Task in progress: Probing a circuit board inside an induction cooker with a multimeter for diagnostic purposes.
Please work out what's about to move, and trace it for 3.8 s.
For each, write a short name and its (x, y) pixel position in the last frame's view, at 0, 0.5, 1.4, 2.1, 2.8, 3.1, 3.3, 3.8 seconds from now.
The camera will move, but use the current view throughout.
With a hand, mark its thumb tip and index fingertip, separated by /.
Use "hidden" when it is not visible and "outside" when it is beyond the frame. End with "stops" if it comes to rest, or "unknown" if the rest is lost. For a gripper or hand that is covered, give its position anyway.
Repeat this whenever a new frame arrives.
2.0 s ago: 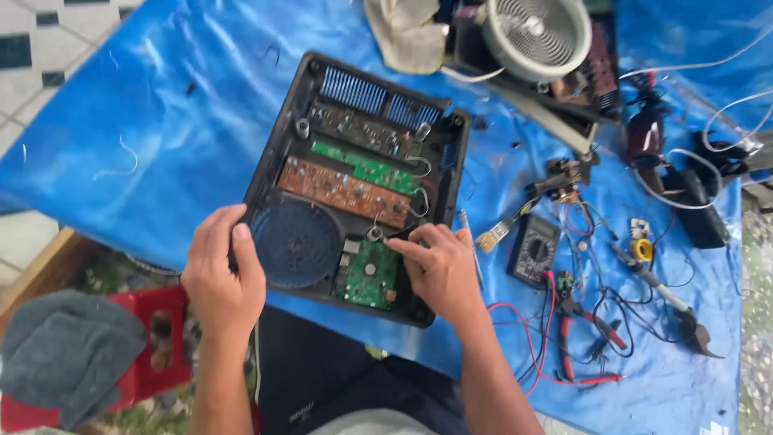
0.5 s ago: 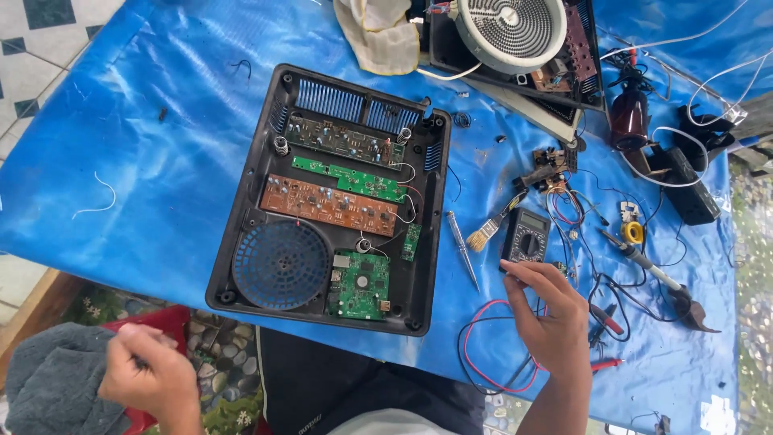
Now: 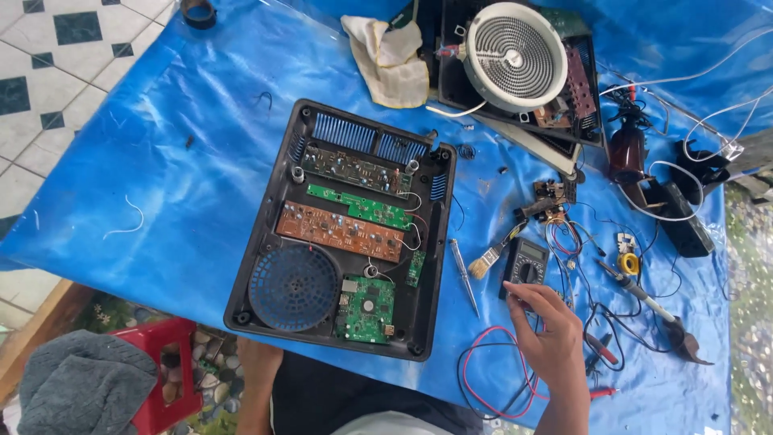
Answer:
left hand: (267, 318)/(261, 328) (286, 327)/(262, 321) (312, 335)/(268, 319) (308, 337)/(268, 326) (310, 337)/(271, 323) (302, 342)/(273, 334) (304, 334)/(278, 321) (312, 333)/(286, 315)
right hand: (510, 303)/(506, 284) (454, 275)/(451, 239) (436, 265)/(433, 236) (515, 271)/(520, 248) (553, 276)/(556, 257) (574, 282)/(577, 267) (557, 296)/(560, 282) (545, 294)/(548, 284)

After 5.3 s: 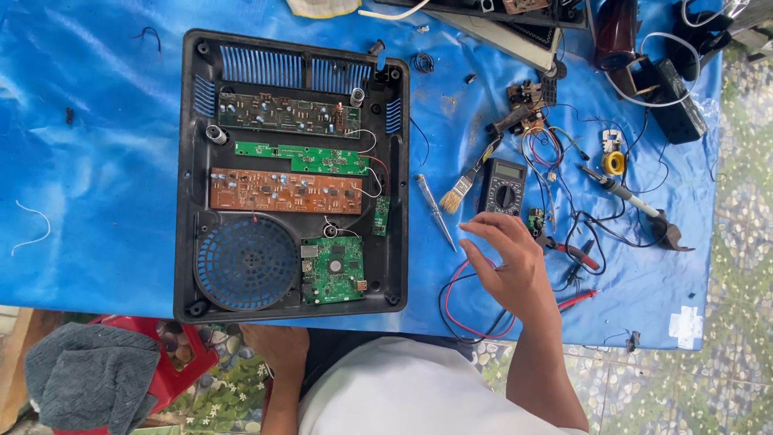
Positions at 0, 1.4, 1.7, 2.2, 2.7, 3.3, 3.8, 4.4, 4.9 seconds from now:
red and black multimeter test leads: (476, 304) (476, 304) (476, 304) (481, 300) (496, 288) (517, 259) (478, 269) (491, 264) (491, 264)
left hand: (287, 293)/(234, 302) (288, 302)/(256, 294) (291, 300)/(257, 291) (290, 301)/(261, 290) (289, 304)/(253, 295) (287, 302)/(243, 297) (287, 303)/(239, 300) (286, 305)/(241, 303) (287, 304)/(245, 298)
right hand: (465, 240)/(459, 227) (506, 284)/(506, 270) (502, 297)/(511, 281) (504, 303)/(508, 287) (536, 272)/(536, 264) (577, 254)/(582, 250) (519, 269)/(516, 250) (538, 254)/(533, 241) (405, 244)/(412, 220)

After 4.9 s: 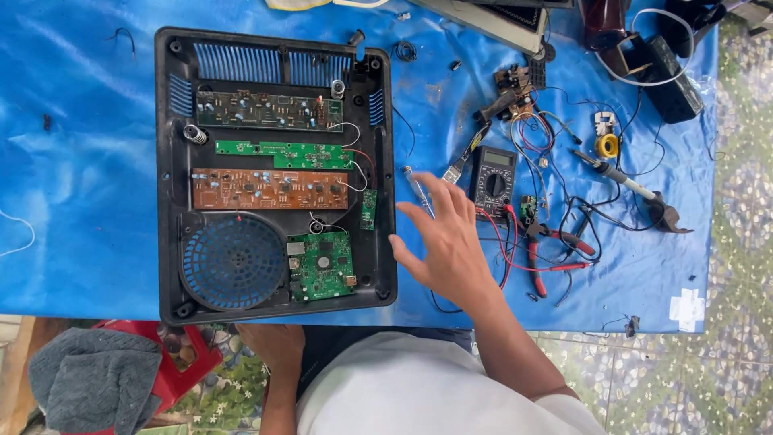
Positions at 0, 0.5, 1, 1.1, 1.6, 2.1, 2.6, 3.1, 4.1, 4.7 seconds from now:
dark rectangular block component: (495, 106) (495, 106) (495, 106) (495, 106) (495, 106) (493, 108) (439, 198) (368, 268) (367, 274) (362, 268)
left hand: (282, 301)/(240, 298) (275, 303)/(230, 303) (272, 311)/(231, 299) (277, 307)/(235, 295) (292, 275)/(252, 265) (265, 262)/(226, 254) (283, 285)/(235, 282) (278, 308)/(233, 313) (271, 317)/(234, 304) (278, 304)/(229, 301)
right hand: (392, 236)/(398, 212) (368, 236)/(372, 195) (361, 243)/(364, 207) (352, 267)/(352, 231) (432, 195)/(446, 171) (494, 116)/(484, 97) (458, 186)/(422, 183) (369, 247)/(353, 254) (366, 250)/(355, 263) (363, 283)/(362, 271)

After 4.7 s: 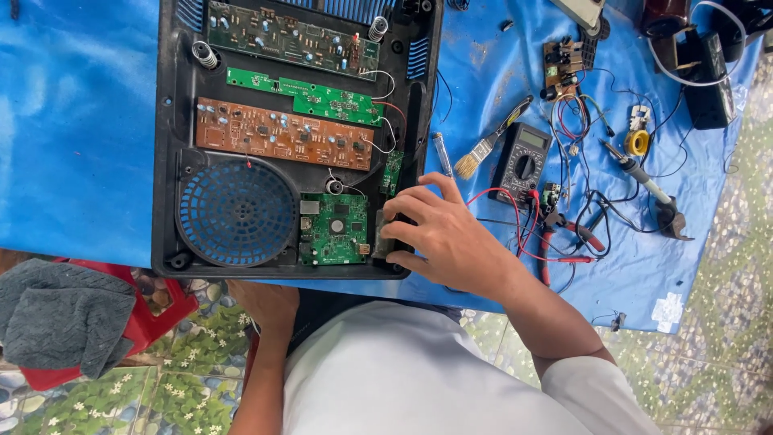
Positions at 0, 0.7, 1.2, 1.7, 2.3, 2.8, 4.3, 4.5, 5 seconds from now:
thin black wire: hidden hidden hidden hidden hidden (402, 165) (462, 169) (459, 174) (408, 210)
left hand: (277, 261)/(224, 251) (268, 272)/(222, 255) (271, 265)/(225, 254) (278, 254)/(225, 251) (282, 254)/(222, 254) (276, 261)/(218, 257) (274, 280)/(250, 263) (262, 300)/(268, 338) (368, 219)/(364, 184)
right hand: (384, 252)/(387, 240) (387, 255)/(386, 221) (385, 254)/(381, 220) (373, 253)/(368, 222) (391, 251)/(386, 210) (417, 179)/(420, 150) (480, 145)/(480, 141) (472, 162)/(478, 155) (432, 216)/(426, 213)

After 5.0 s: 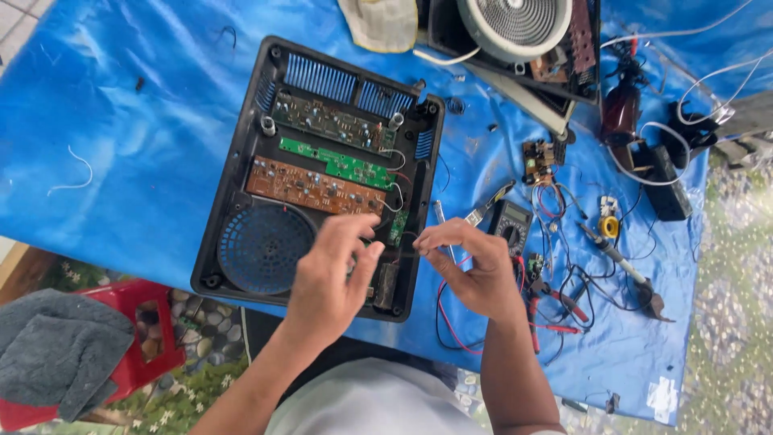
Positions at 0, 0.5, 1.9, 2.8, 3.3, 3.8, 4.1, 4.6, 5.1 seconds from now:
thin black wire: (408, 245) (410, 266) (429, 226) (413, 191) (415, 188) (414, 180) (415, 177) (413, 191) (411, 190)
left hand: (377, 249)/(375, 223) (380, 286)/(377, 318) (289, 283)/(292, 306) (216, 230)/(210, 225) (214, 231)/(213, 227) (214, 232)/(213, 228) (213, 233)/(214, 229) (211, 242)/(184, 221) (392, 294)/(387, 268)
right hand: (426, 253)/(422, 248) (417, 263)/(414, 257) (432, 179)/(431, 179) (419, 141)/(413, 140) (421, 152)/(417, 147) (428, 141)/(420, 127) (427, 128)/(423, 120) (424, 141)/(423, 137) (421, 144)/(414, 141)

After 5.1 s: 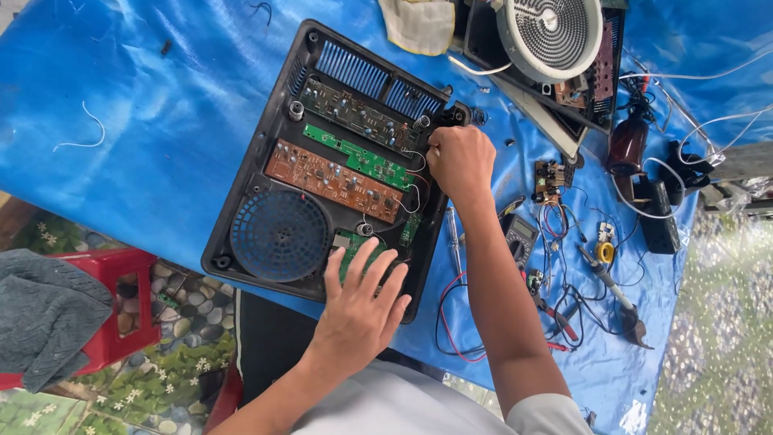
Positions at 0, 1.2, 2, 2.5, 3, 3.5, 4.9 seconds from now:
left hand: (407, 295)/(404, 269) (411, 298)/(408, 274) (409, 297)/(409, 274) (410, 295)/(409, 273) (409, 296)/(409, 274) (409, 295)/(409, 274) (208, 230)/(230, 194)
right hand: (441, 149)/(433, 145) (425, 149)/(433, 136) (430, 154)/(433, 148) (430, 198)/(436, 187) (422, 202)/(432, 182) (421, 216)/(432, 197) (436, 277)/(438, 258)

